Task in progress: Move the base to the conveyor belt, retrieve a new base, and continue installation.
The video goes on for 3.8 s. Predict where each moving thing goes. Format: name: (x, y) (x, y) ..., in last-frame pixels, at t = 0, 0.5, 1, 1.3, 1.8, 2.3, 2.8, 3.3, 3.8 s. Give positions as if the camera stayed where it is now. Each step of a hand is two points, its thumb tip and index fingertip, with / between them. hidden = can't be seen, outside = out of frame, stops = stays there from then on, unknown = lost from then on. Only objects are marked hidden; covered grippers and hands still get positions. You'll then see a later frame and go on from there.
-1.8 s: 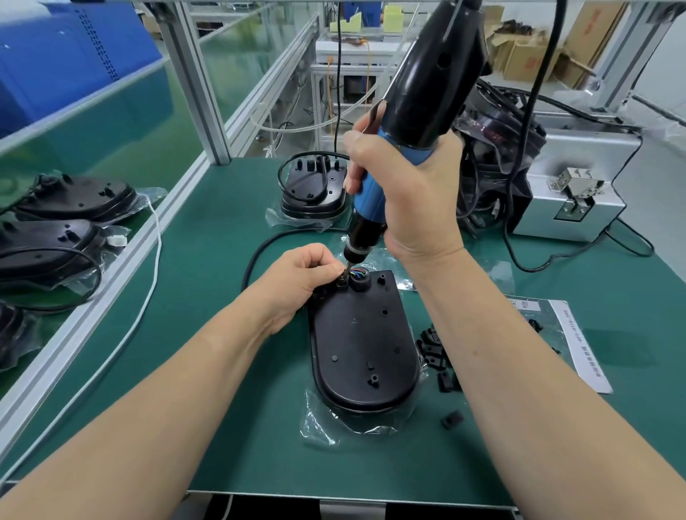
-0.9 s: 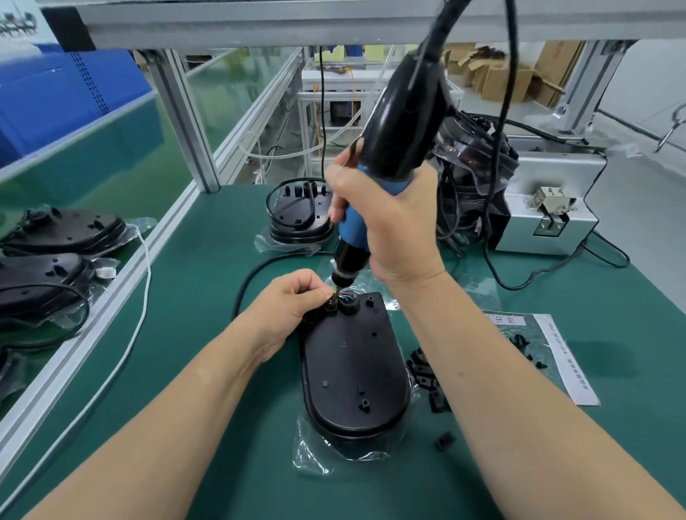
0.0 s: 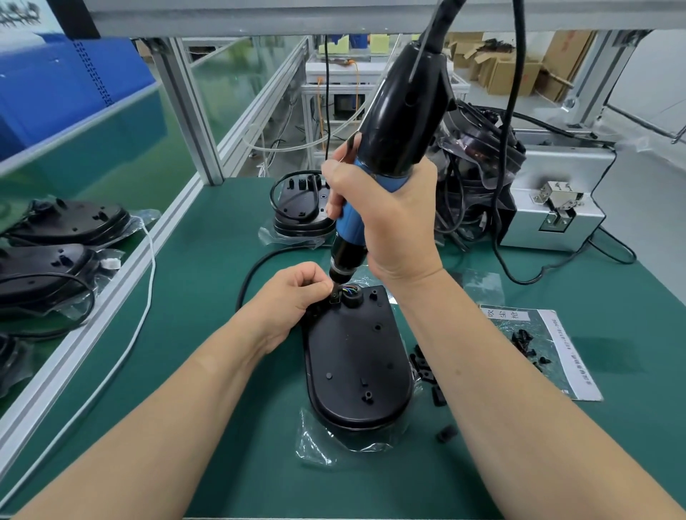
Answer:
blue and black electric screwdriver: (384, 169) (384, 169) (386, 165) (378, 168) (379, 170) (395, 163) (375, 174) (365, 172) (407, 157)
right hand: (330, 170)/(335, 171) (330, 170)/(335, 172) (332, 165)/(337, 164) (326, 168)/(331, 172) (325, 172)/(335, 174) (336, 164)/(346, 165) (324, 176)/(329, 177) (320, 175)/(326, 185) (345, 157)/(356, 156)

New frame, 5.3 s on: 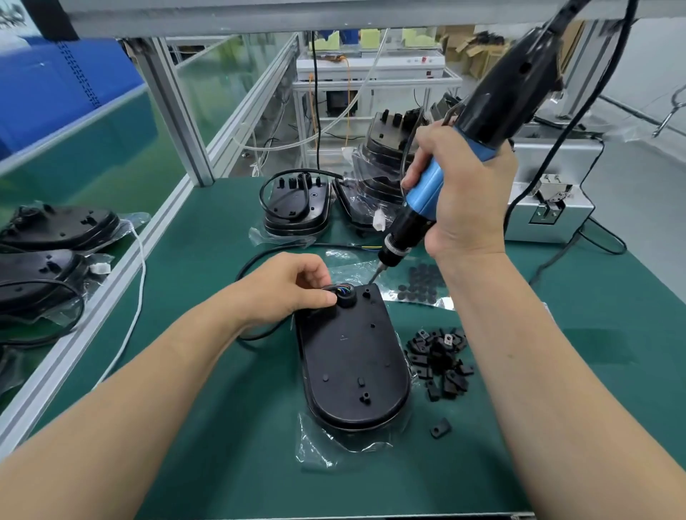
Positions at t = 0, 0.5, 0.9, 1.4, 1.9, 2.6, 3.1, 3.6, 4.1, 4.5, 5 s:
blue and black electric screwdriver: (467, 147) (466, 141) (405, 146) (420, 133) (416, 136) (408, 141) (374, 157) (365, 164) (378, 149) (373, 163) (365, 169)
black plastic base with power cord: (354, 356) (360, 354) (355, 365) stops
right hand: (414, 140)/(430, 148) (409, 138)/(427, 145) (350, 144)/(361, 149) (360, 125)/(375, 135) (356, 134)/(373, 136) (352, 139)/(368, 146) (315, 162)/(326, 166) (309, 170)/(316, 168) (315, 148)/(323, 156) (315, 167)/(323, 172) (309, 174)/(317, 175)

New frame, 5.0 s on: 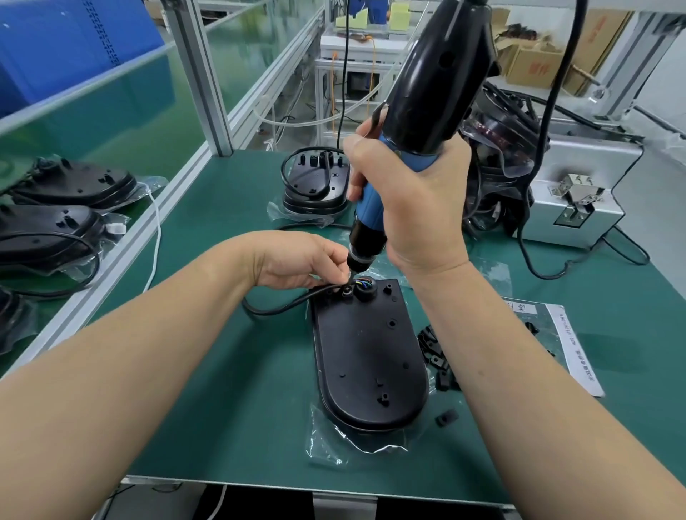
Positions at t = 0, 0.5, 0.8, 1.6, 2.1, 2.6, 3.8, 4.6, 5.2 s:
blue and black electric screwdriver: (409, 147) (403, 146) (384, 139) (409, 136) (389, 134) (373, 142) (445, 139) (402, 138) (386, 134)
left hand: (343, 285)/(352, 277) (345, 287)/(341, 284) (346, 287)/(345, 286) (339, 288)/(336, 286) (347, 287)/(341, 285) (345, 289)/(342, 284) (350, 289)/(348, 286) stops
right hand: (350, 147)/(358, 148) (346, 146)/(351, 150) (335, 144)/(343, 149) (355, 137)/(365, 141) (341, 138)/(350, 142) (329, 149)/(339, 158) (383, 128)/(396, 143) (347, 138)/(357, 149) (338, 139)/(347, 148)

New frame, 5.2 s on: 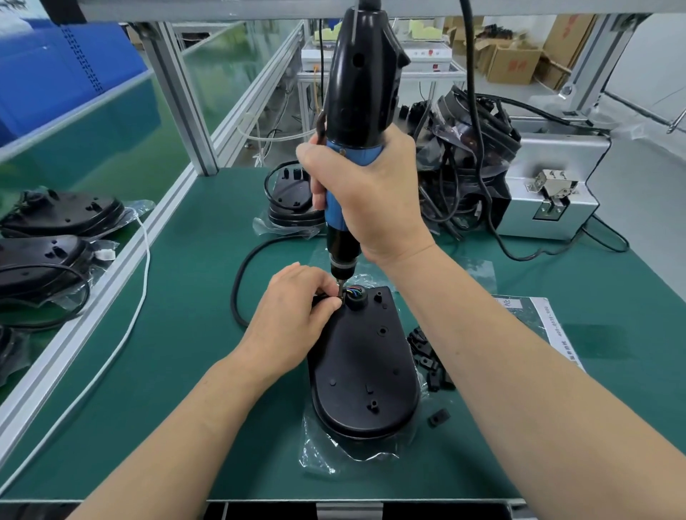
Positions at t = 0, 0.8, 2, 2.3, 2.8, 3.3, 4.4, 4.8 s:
blue and black electric screwdriver: (354, 148) (324, 150) (334, 143) (289, 138) (292, 141) (380, 144) (371, 140) (352, 151)
left hand: (335, 296)/(335, 295) (337, 304)/(338, 290) (339, 301)/(337, 287) (339, 297)/(337, 295) (340, 297)/(339, 300) (348, 305)/(345, 288) stops
right hand: (307, 156)/(319, 163) (283, 162)/(299, 166) (293, 160)/(305, 164) (256, 166)/(275, 156) (262, 168)/(279, 159) (326, 158)/(338, 156) (322, 153)/(325, 157) (309, 168)/(314, 170)

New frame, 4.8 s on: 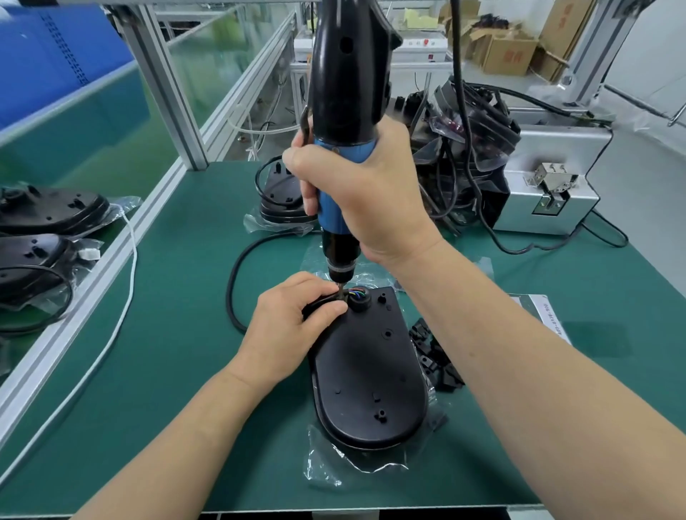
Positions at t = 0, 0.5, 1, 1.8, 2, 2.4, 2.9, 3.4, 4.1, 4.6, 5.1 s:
blue and black electric screwdriver: (345, 145) (328, 142) (364, 147) (339, 135) (424, 104) (512, 215) (515, 269) (512, 259) stops
left hand: (340, 302)/(338, 293) (344, 304)/(336, 292) (342, 306)/(342, 286) (362, 309)/(333, 299) (345, 311)/(334, 302) (344, 294)/(333, 292) (332, 283)/(338, 282) (334, 287)/(334, 261) (325, 286)/(320, 260) (339, 314)/(332, 297) (340, 312)/(332, 296)
right hand: (299, 163)/(305, 165) (287, 165)/(296, 162) (309, 164)/(315, 161) (287, 159)/(297, 154) (351, 104)/(372, 107) (494, 172)/(498, 187) (537, 233)/(519, 251) (383, 235)/(377, 225) (335, 285)/(338, 279) (334, 289)/(342, 284) (334, 283)/(347, 277)

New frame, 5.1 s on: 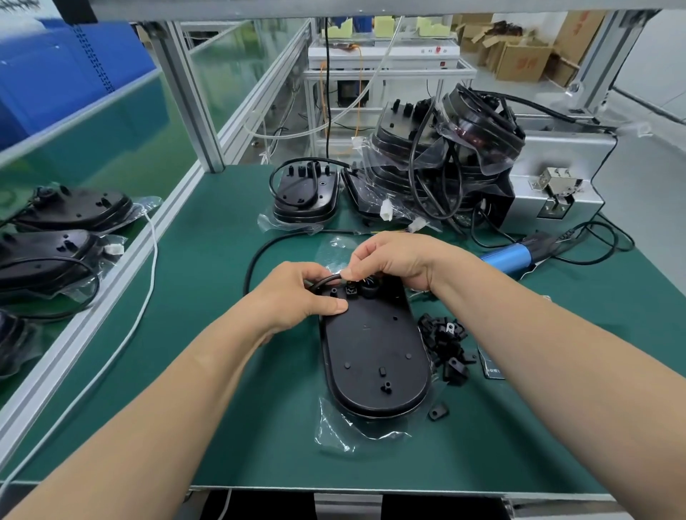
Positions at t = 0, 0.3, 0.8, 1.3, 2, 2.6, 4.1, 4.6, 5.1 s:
blue and black electric screwdriver: (509, 258) (509, 258) (509, 258) (509, 258) (517, 257) (480, 137) (405, 160) (414, 162) (427, 150)
left hand: (347, 306)/(340, 292) (346, 308)/(341, 293) (346, 305)/(345, 291) (350, 290)/(348, 283) (366, 292)/(352, 286) (361, 291)/(353, 284) (348, 290)/(354, 285) (349, 292)/(346, 287) (348, 291)/(352, 285)
right hand: (342, 279)/(354, 273) (342, 283)/(351, 278) (340, 285)/(353, 280) (367, 247)/(378, 266) (503, 238)/(521, 249) (438, 107)/(451, 118) (359, 145)/(373, 152) (367, 146)/(375, 154) (373, 131)/(383, 143)

